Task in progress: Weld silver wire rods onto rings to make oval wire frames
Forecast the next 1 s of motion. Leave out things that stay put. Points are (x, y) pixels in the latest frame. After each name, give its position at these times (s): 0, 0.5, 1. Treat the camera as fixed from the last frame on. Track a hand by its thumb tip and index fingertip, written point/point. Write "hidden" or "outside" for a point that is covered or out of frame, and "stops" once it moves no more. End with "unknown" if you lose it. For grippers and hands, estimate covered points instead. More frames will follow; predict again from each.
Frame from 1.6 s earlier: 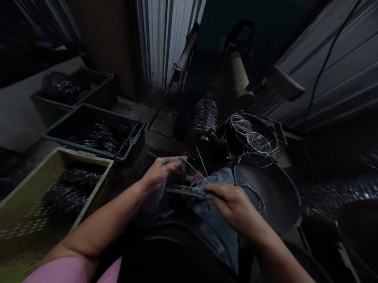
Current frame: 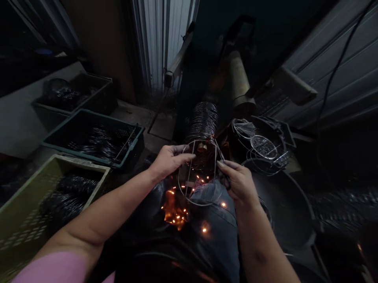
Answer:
silver wire ring with cross rods: (201, 173) (215, 175) (219, 169)
left hand: (195, 156)/(195, 149) (213, 159)/(212, 150) (215, 154)/(214, 149)
right hand: (218, 162)/(218, 163) (233, 167)/(232, 168) (235, 165)/(236, 164)

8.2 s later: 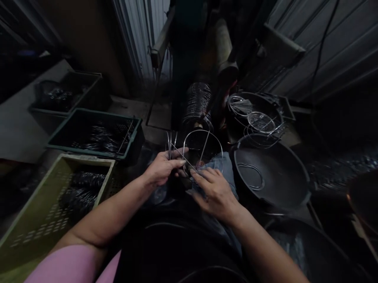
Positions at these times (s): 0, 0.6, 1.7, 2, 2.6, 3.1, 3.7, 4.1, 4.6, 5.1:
silver wire ring: (203, 156) (209, 147) (213, 140) (199, 150) (191, 153) (192, 147) (193, 141) (190, 139) (192, 150) (195, 161)
bunch of silver wire rings: (172, 146) (175, 138) (178, 131) (164, 137) (155, 138) (155, 134) (157, 129) (155, 130) hidden hidden
few straight silver wire rods: (195, 165) (194, 153) (197, 152) hidden hidden hidden hidden hidden hidden hidden
left hand: (186, 162)/(187, 150) (191, 154)/(192, 144) (192, 144)/(196, 135) (178, 150)/(182, 142) (170, 153)/(172, 144) (170, 147)/(173, 139) (172, 139)/(175, 133) (172, 139)/(174, 132) unknown
right hand: (192, 189)/(189, 172) (198, 172)/(189, 161) (201, 163)/(197, 150) (208, 176)/(199, 161) (198, 178)/(194, 165) (196, 171)/(192, 160) (198, 164)/(193, 152) (202, 164)/(196, 151) unknown

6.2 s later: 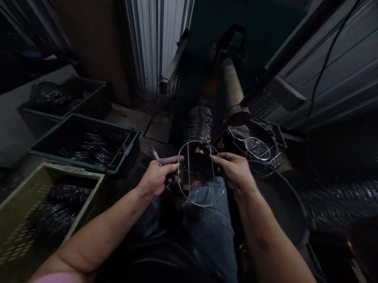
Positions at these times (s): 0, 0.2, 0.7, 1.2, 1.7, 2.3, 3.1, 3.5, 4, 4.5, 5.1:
silver wire ring: (202, 173) (204, 173) (213, 178) (218, 175) (196, 160) hidden hidden hidden hidden hidden hidden
silver wire ring: hidden hidden hidden hidden hidden (195, 220) (201, 220) (204, 224) (201, 222) (184, 193) (204, 188)
bunch of silver wire rings: (157, 157) (157, 157) (171, 153) (176, 153) (154, 200) (174, 197) (182, 202) (187, 205) (176, 201) (159, 190) (167, 181)
bunch of straight silver wire rods: hidden hidden hidden hidden hidden hidden outside outside outside (231, 222) (184, 191)
left hand: (180, 165)/(183, 159) (181, 163)/(184, 157) (196, 165)/(198, 159) (197, 164)/(198, 157) (156, 218)/(166, 185) (184, 219)/(181, 204) (194, 225)/(189, 205) (195, 228)/(189, 203) (188, 227)/(187, 204) (175, 208)/(171, 184) (185, 200)/(186, 179)
right hand: (211, 155)/(214, 159) (211, 154)/(215, 157) (230, 168)/(230, 169) (233, 164)/(234, 165) (178, 192)/(180, 184) (262, 250)/(258, 243) outside outside outside (248, 235)/(241, 220) (190, 226)/(184, 206)

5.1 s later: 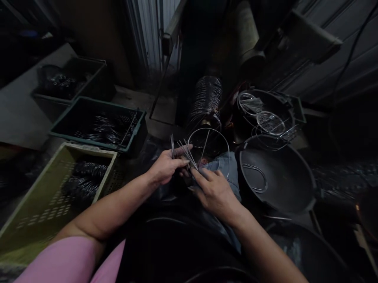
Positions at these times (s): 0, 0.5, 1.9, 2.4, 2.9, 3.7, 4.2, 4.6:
silver wire ring: (209, 153) (216, 150) (221, 144) (197, 152) (198, 145) (201, 137) (199, 155) (199, 166)
bunch of silver wire rings: (172, 148) (178, 141) (180, 132) (156, 139) (159, 133) (158, 132) (154, 155) (162, 146)
bunch of straight silver wire rods: (189, 157) (195, 148) (219, 135) (194, 150) (196, 144) (207, 131) (161, 130) (216, 137)
left hand: (190, 163)/(191, 147) (197, 156)/(200, 142) (196, 145)/(202, 134) (176, 152)/(180, 140) (177, 145)/(182, 134) (175, 134)/(181, 129) (154, 139)/(172, 142) (182, 154)/(185, 147)
right hand: (195, 185)/(190, 170) (202, 179)/(195, 162) (214, 176)/(210, 154) (199, 181)/(199, 164) (202, 173)/(201, 157) (211, 159)/(208, 146) (181, 143)/(179, 143) (214, 150)/(214, 149)

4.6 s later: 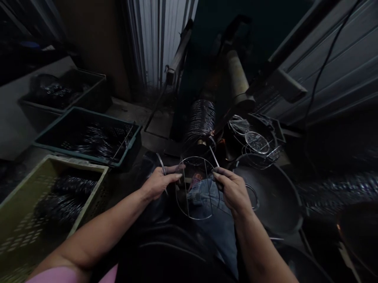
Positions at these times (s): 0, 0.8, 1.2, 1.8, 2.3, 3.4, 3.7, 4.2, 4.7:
silver wire ring: (198, 187) (207, 162) (207, 162) (222, 165) (196, 152) hidden hidden hidden hidden
silver wire ring: hidden hidden hidden hidden hidden (202, 182) (210, 179) (197, 171) (200, 175)
bunch of silver wire rings: (162, 166) (170, 142) (171, 142) (191, 139) (161, 155) (172, 174) (176, 172) (166, 166) (167, 169)
bunch of straight silver wire rods: (214, 159) (225, 137) (224, 138) (242, 144) (232, 139) (213, 163) (206, 170) (178, 202) (198, 203)
left hand: (183, 176)/(184, 167) (191, 152)/(191, 146) (191, 151)/(193, 145) (206, 148)/(210, 144) (172, 162)/(167, 144) (187, 190)/(188, 175) (193, 186)/(194, 174) (184, 177)/(184, 165) (184, 181)/(185, 170)
right hand: (214, 172)/(212, 170) (215, 147)/(217, 146) (221, 149)/(223, 148) (241, 153)/(242, 152) (222, 148)/(222, 150) (216, 215)/(218, 194) (194, 212)/(193, 189) (196, 226)/(184, 232) (209, 207)/(201, 195)

